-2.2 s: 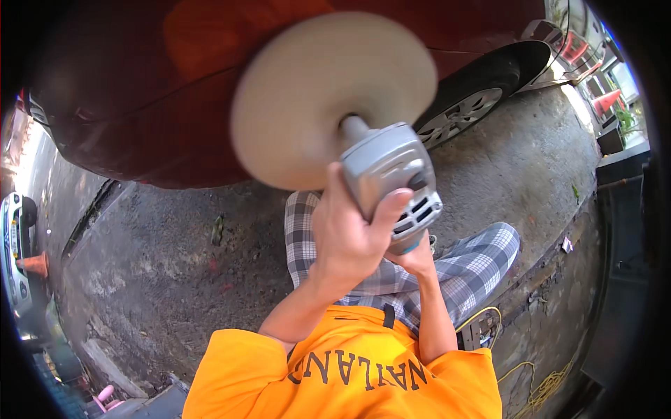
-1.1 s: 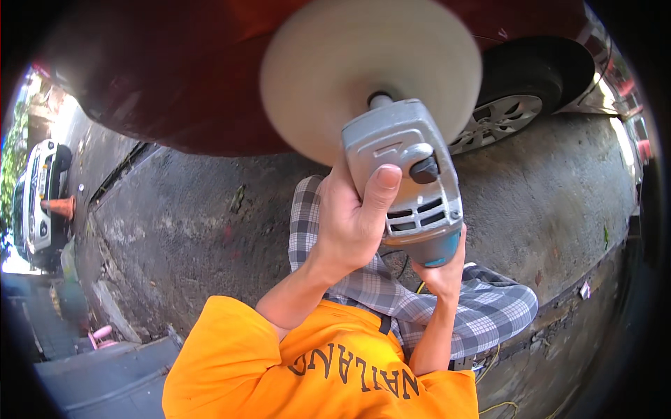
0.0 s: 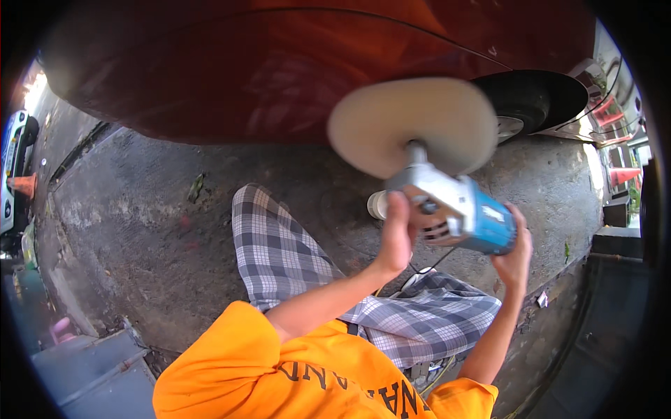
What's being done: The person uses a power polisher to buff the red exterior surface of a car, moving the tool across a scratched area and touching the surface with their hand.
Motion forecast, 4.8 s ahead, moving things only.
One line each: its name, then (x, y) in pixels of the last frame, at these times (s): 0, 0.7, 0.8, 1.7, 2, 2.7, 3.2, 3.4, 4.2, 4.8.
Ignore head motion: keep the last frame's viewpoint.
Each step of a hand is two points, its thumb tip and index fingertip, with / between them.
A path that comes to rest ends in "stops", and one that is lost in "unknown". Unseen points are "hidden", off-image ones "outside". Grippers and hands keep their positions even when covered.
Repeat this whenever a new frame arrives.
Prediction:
blue and silver power polisher with foam pad: (440, 194) (199, 199) (187, 196) (185, 192) (179, 160) (174, 161) (315, 146) (330, 149) (299, 193) (253, 194)
left hand: (383, 195)/(418, 177) (150, 202)/(169, 186) (139, 198)/(158, 182) (141, 195)/(159, 178) (109, 191)/(146, 154) (97, 194)/(133, 151) (271, 189)/(256, 156) (284, 190)/(269, 162) (267, 210)/(290, 197) (209, 200)/(232, 183)
right hand: (490, 242)/(504, 204) (272, 223)/(261, 187) (257, 223)/(248, 188) (258, 223)/(251, 184) (281, 214)/(279, 163) (264, 228)/(275, 175) (294, 252)/(320, 212) (297, 251)/(323, 214) (343, 257)/(361, 218) (309, 249)/(323, 206)

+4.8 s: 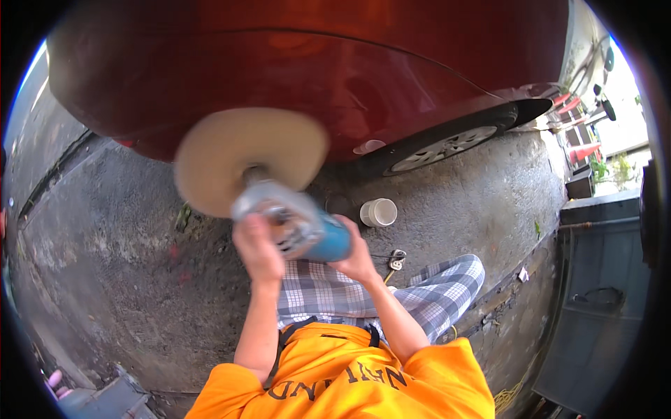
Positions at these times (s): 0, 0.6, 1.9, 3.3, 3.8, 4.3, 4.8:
blue and silver power polisher with foam pad: (277, 208) (328, 215) (435, 167) (341, 210) (404, 164) (288, 204) (311, 201)
left hand: (250, 215)/(260, 198) (284, 224)/(290, 201) (439, 179)/(431, 165) (301, 220)/(306, 197) (409, 183)/(408, 170) (276, 217)/(275, 203) (287, 216)/(266, 190)
right hand: (327, 257)/(338, 215) (385, 236)/(384, 204) (443, 223)/(460, 190) (398, 220)/(392, 192) (421, 232)/(443, 193) (339, 241)/(338, 199) (356, 234)/(363, 194)

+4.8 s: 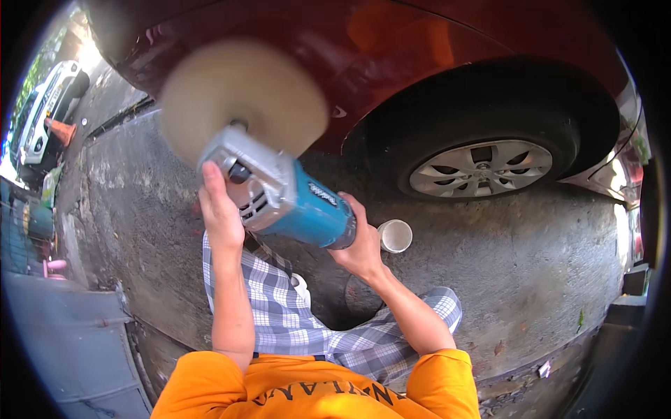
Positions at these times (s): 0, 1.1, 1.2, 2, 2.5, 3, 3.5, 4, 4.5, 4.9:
blue and silver power polisher with foam pad: (267, 176) (347, 178) (322, 191) (246, 167) (242, 170) (241, 184) (244, 172) (244, 177) (236, 188) (249, 193)
left hand: (205, 166)/(228, 153) (272, 163)/(298, 138) (249, 178)/(276, 155) (182, 153)/(200, 141) (183, 162)/(198, 151) (189, 178)/(201, 168) (184, 175)/(199, 161) (188, 173)/(199, 166) (182, 173)/(208, 162) (200, 172)/(229, 165)
right hand: (330, 238)/(346, 193) (399, 251)/(423, 208) (389, 250)/(405, 206) (315, 225)/(328, 181) (301, 217)/(311, 178) (306, 217)/(309, 182) (310, 216)/(320, 177) (308, 218)/(314, 180) (311, 241)/(311, 197) (323, 250)/(327, 202)

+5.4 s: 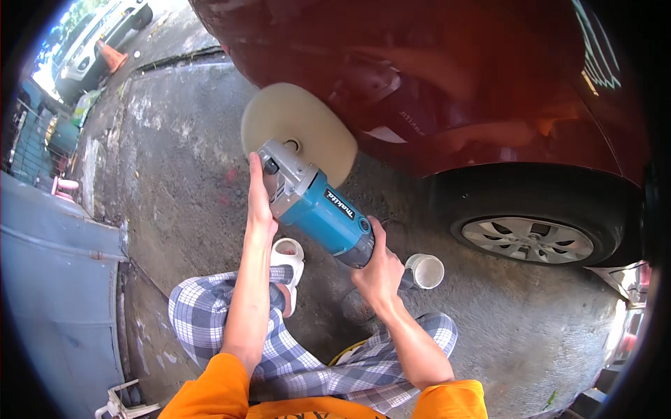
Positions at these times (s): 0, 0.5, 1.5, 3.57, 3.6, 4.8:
blue and silver power polisher with foam pad: (300, 186) (283, 145) (296, 175) (320, 166) (317, 167) (368, 223)
left hand: (247, 150)/(277, 145) (218, 110)/(253, 105) (247, 141)/(262, 133) (288, 152)/(293, 148) (285, 150)/(292, 149) (323, 199)/(353, 195)
right hand: (354, 261)/(374, 217) (338, 237)/(368, 193) (342, 247)/(365, 210) (342, 233)/(381, 197) (341, 233)/(379, 197) (417, 292)/(433, 254)

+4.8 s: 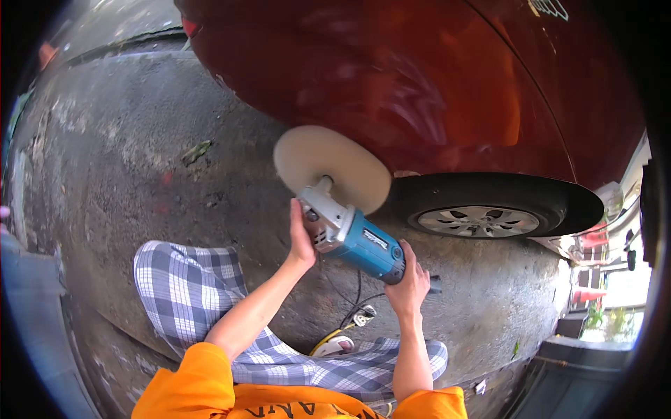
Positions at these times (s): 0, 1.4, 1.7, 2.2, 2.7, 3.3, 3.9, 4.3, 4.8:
blue and silver power polisher with foam pad: (338, 220) (206, 134) (214, 144) (330, 196) (205, 140) (268, 165) (395, 163) (195, 100) (353, 122)
left hand: (290, 200)/(316, 193) (180, 121)/(198, 114) (192, 129)/(209, 121) (322, 199)/(303, 177) (182, 128)/(198, 120) (279, 178)/(263, 152) (425, 208)/(380, 160) (159, 83)/(191, 73) (375, 100)/(365, 91)
right hand: (391, 276)/(404, 240) (229, 216)/(261, 185) (227, 223)/(256, 192) (260, 248)/(290, 235) (227, 213)/(253, 178) (248, 236)/(280, 209) (304, 237)/(343, 216) (229, 202)/(266, 161) (300, 231)/(355, 204)

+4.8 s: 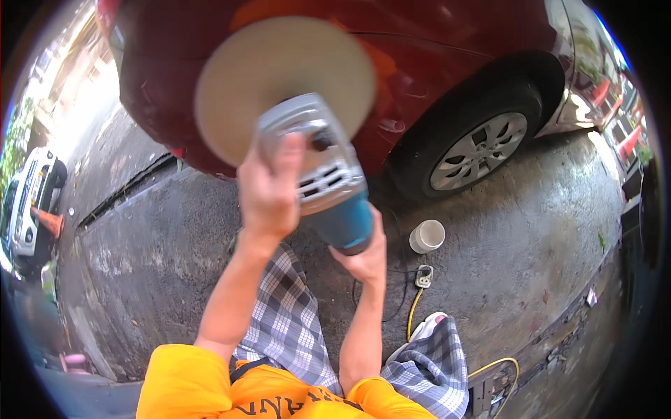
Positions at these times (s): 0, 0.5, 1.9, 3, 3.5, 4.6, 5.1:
blue and silver power polisher with foam pad: (308, 149) (263, 165) (412, 147) (228, 172) (241, 220) (224, 221) (286, 222)
left hand: (289, 133)/(294, 128) (230, 156)/(246, 143) (414, 131)/(397, 131) (178, 173)/(199, 151) (215, 216)/(229, 209) (195, 212)/(213, 210) (253, 218)/(263, 209)
right hand: (331, 245)/(359, 202) (321, 249)/(338, 202) (421, 269)/(447, 225) (296, 257)/(313, 202) (291, 276)/(303, 241) (267, 278)/(283, 244) (340, 274)/(351, 238)

